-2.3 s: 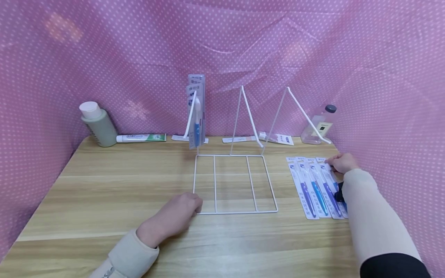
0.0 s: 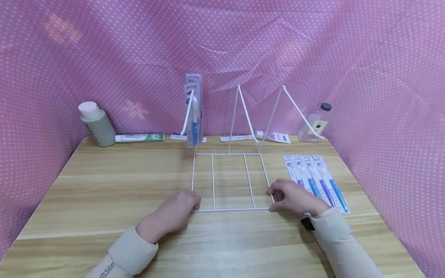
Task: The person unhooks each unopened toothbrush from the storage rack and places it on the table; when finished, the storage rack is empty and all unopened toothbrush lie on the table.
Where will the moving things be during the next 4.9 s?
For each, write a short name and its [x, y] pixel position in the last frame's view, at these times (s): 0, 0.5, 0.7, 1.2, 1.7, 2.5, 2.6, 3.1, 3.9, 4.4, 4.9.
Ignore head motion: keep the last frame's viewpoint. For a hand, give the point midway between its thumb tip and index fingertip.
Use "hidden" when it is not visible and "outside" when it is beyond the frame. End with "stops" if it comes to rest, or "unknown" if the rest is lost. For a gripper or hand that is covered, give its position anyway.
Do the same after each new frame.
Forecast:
packaged blue toothbrush: [193, 117] [193, 117] [193, 117] [193, 117] [193, 117] [193, 116] [193, 116] [193, 124] [188, 159] [183, 165] [167, 174]
left hand: [189, 210] [188, 210] [191, 210] [181, 154] [177, 86] [184, 88] [184, 89] [181, 97] [173, 126] [168, 131] [148, 137]

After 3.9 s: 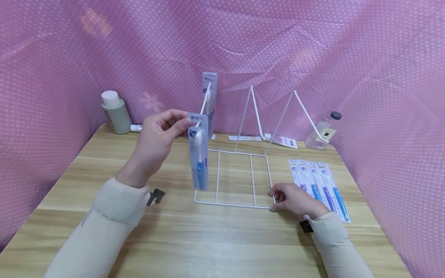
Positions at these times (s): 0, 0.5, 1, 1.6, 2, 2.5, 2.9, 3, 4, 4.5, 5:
packaged blue toothbrush: [199, 152] [195, 157] [180, 164] [173, 163] [173, 166] [176, 170] [180, 171] [180, 172] [180, 174] stops
left hand: [189, 121] [184, 124] [167, 129] [166, 127] [167, 132] [173, 137] [178, 140] [179, 141] [177, 148] [186, 110] [197, 81]

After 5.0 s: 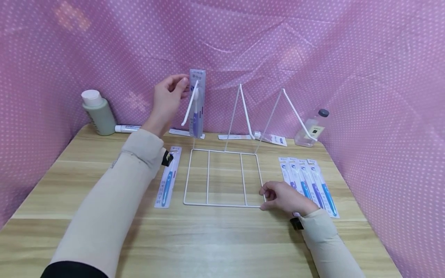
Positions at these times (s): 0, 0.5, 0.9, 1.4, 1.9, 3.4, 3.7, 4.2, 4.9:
packaged purple toothbrush: [197, 104] [197, 105] [197, 105] [193, 115] [187, 128] [168, 161] [154, 152] [139, 154] [146, 171]
left hand: [184, 79] [187, 77] [190, 77] [187, 83] [182, 95] [171, 114] [154, 106] [139, 109] [151, 136]

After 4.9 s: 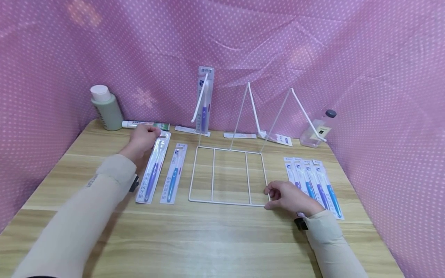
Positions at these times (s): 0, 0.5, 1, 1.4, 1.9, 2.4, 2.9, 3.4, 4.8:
packaged purple toothbrush: [153, 168] [158, 169] [158, 170] [158, 171] [160, 176] stops
packaged purple toothbrush: [204, 100] [204, 100] [204, 100] [204, 100] [204, 100] [204, 100] [204, 100] [206, 102] [200, 116]
left hand: [158, 132] [162, 138] [162, 141] [162, 144] [162, 143] [177, 106] [193, 75] [197, 74] [193, 87]

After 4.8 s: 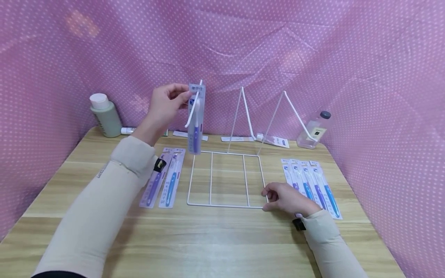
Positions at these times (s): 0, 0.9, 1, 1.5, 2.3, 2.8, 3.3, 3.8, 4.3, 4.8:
packaged purple toothbrush: [196, 120] [186, 146] [185, 149] [184, 162] [181, 159] [181, 159] [158, 161] [140, 162] [142, 167] [143, 172]
left hand: [189, 92] [178, 117] [177, 119] [171, 130] [171, 127] [170, 127] [146, 126] [131, 126] [137, 134] [143, 140]

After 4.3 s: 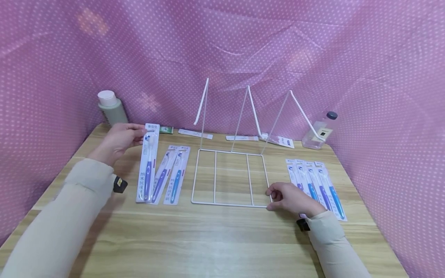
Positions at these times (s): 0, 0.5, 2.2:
packaged purple toothbrush: [147, 164] [148, 169] [150, 175]

